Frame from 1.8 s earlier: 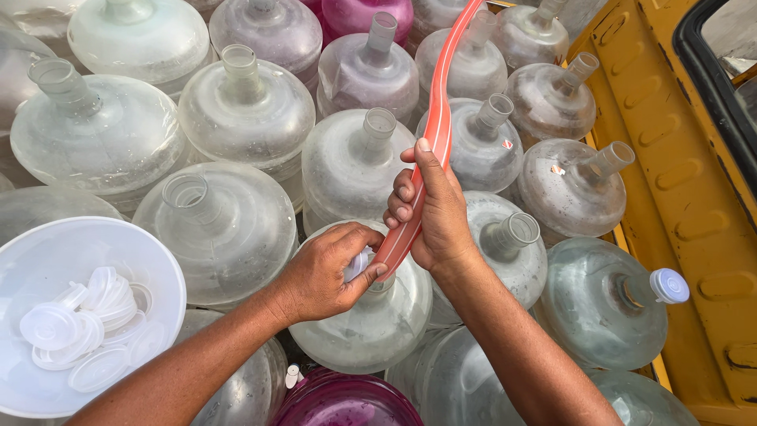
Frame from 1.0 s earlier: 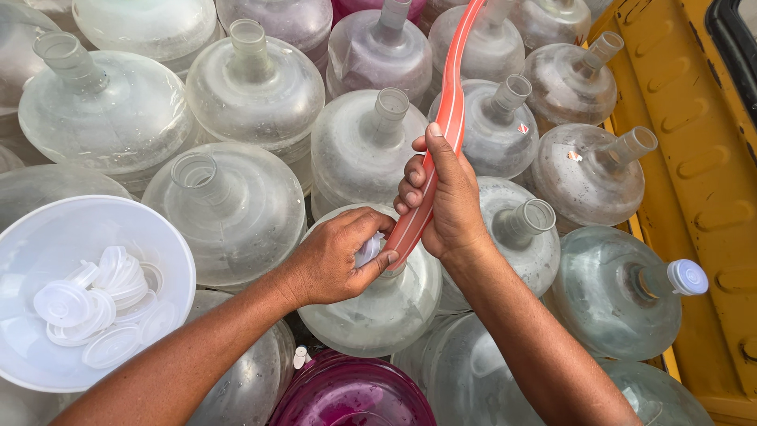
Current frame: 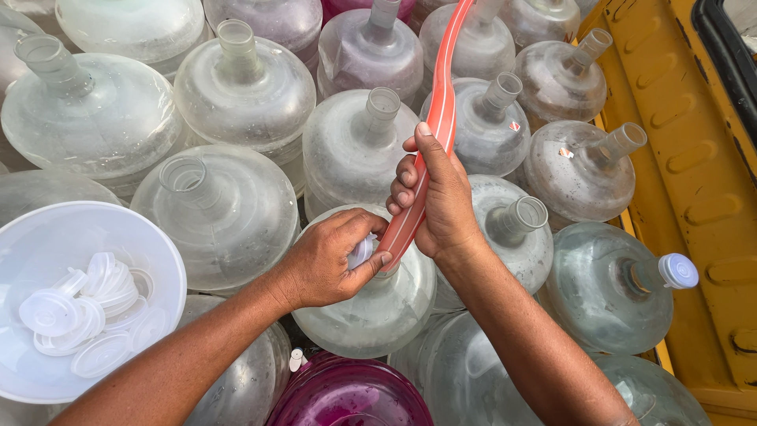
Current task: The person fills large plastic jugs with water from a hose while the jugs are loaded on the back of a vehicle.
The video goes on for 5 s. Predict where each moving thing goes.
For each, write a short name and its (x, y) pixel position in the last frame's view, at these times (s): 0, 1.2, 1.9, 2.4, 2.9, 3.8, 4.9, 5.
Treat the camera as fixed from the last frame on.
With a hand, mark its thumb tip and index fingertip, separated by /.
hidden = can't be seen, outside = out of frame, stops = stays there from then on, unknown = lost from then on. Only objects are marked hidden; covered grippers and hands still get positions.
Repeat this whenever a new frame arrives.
pale blue plastic jug cap: (362, 251) (363, 251) hidden hidden (357, 322) (366, 257) (355, 240) (357, 240)
left hand: (387, 260)/(386, 234) (385, 262)/(386, 235) (419, 373)/(411, 341) (414, 328)/(410, 303) (396, 387)/(410, 345) (383, 264)/(381, 241) (380, 258)/(373, 222) (380, 263)/(373, 230)
right hand: (429, 127)/(413, 147) (428, 128)/(413, 147) (419, 131)/(408, 151) (417, 128)/(408, 149) (417, 129)/(407, 149) (434, 126)/(404, 152) (429, 133)/(406, 166) (429, 133)/(406, 166)

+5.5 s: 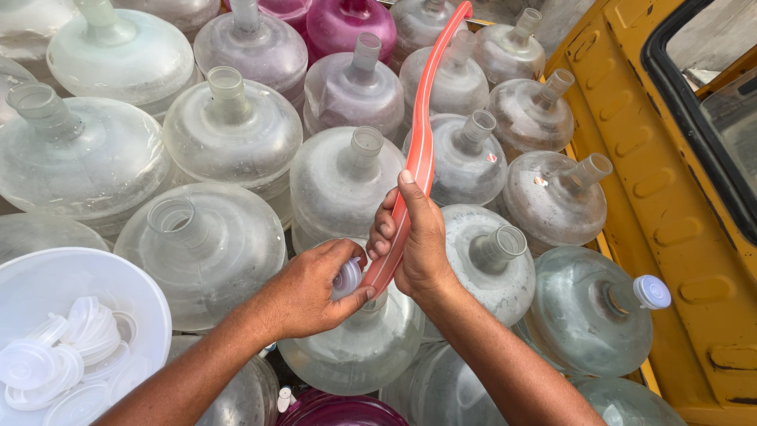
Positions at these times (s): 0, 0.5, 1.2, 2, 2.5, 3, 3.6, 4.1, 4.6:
red striped hose: (421, 151) (422, 151) (422, 151) (419, 152) (419, 152) (420, 151) (420, 155) (439, 153) (538, 107)
pale blue plastic jug cap: (347, 277) (346, 276) (347, 276) (347, 278) (347, 278) (343, 266) (315, 237) (325, 275) (384, 295)
left hand: (369, 295)/(363, 261) (369, 294)/(363, 262) (368, 293)/(360, 262) (366, 295)/(360, 263) (365, 294)/(358, 264) (364, 270)/(348, 249) (342, 235)/(323, 218) (352, 268)/(323, 249) (402, 301)/(378, 277)
right hand: (413, 174)/(392, 203) (412, 175)/(392, 202) (416, 174)/(392, 202) (412, 175)/(388, 203) (412, 176)/(389, 203) (412, 177)/(389, 203) (408, 178)/(386, 206) (418, 182)/(398, 208) (581, 121)/(551, 149)

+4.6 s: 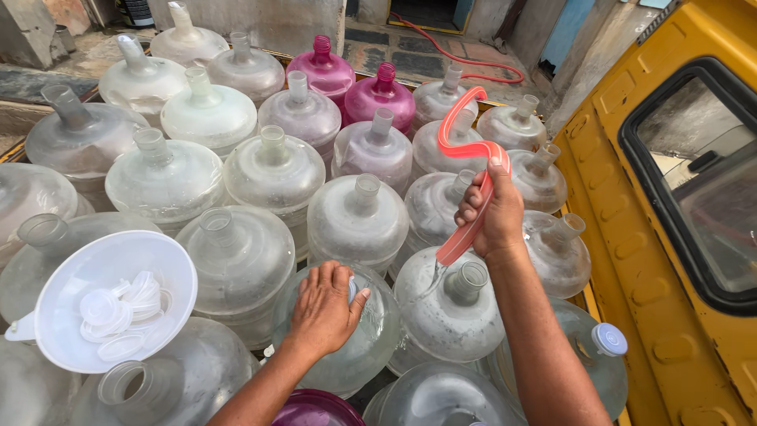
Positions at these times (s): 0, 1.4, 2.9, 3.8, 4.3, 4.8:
red striped hose: (467, 150) (494, 179) (483, 156) (478, 152) (479, 156) (479, 160)
left hand: (365, 295)/(349, 274) (456, 295)/(438, 259) (497, 263)/(485, 248) (491, 265)/(478, 252) stops
right hand: (498, 161)/(480, 182) (494, 211)/(481, 225) (498, 220)/(479, 215) (485, 188)/(478, 184) stops

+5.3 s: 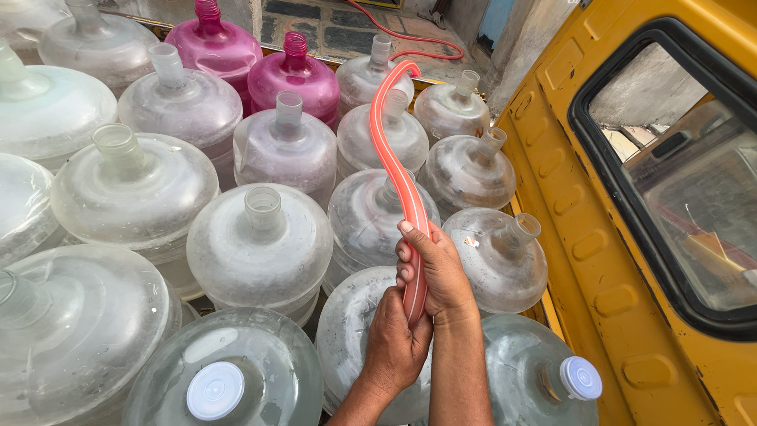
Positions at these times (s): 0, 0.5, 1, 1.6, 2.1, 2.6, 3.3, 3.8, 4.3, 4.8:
red striped hose: (401, 180) (401, 178) (401, 177) (401, 176) (402, 176) (402, 176) (402, 175) (405, 176) (427, 167) (414, 175)
right hand: (404, 224)/(403, 226) (413, 219)/(404, 227) (414, 218)/(405, 228) (415, 217)/(405, 227) (415, 218)/(405, 227) (416, 218)/(407, 226) (414, 218)/(407, 227) (405, 226)/(404, 221) (436, 233)/(431, 214) (431, 231)/(416, 213)

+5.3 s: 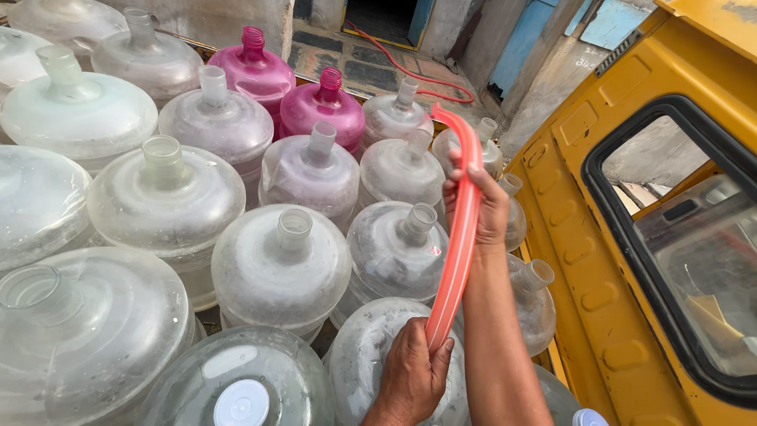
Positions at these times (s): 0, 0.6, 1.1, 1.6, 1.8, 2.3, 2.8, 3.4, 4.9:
red striped hose: (467, 207) (475, 217) (467, 221) (467, 219) (467, 218) (476, 223) (474, 226) (473, 225) (463, 225)
left hand: (450, 342)/(434, 328) (453, 347)/(439, 328) (454, 338)/(440, 320) (456, 337)/(441, 320) (456, 337)/(441, 320) (474, 360)/(455, 310) outside/(560, 401) outside/(501, 381) (451, 341)/(437, 329)
right hand: (473, 169)/(456, 156) (485, 245)/(462, 239) (469, 240)/(449, 238) (470, 238)/(451, 239) (466, 239)/(450, 237) (470, 243)/(459, 239) (467, 246)/(455, 244) (470, 245)/(455, 244) (457, 243)/(448, 249)

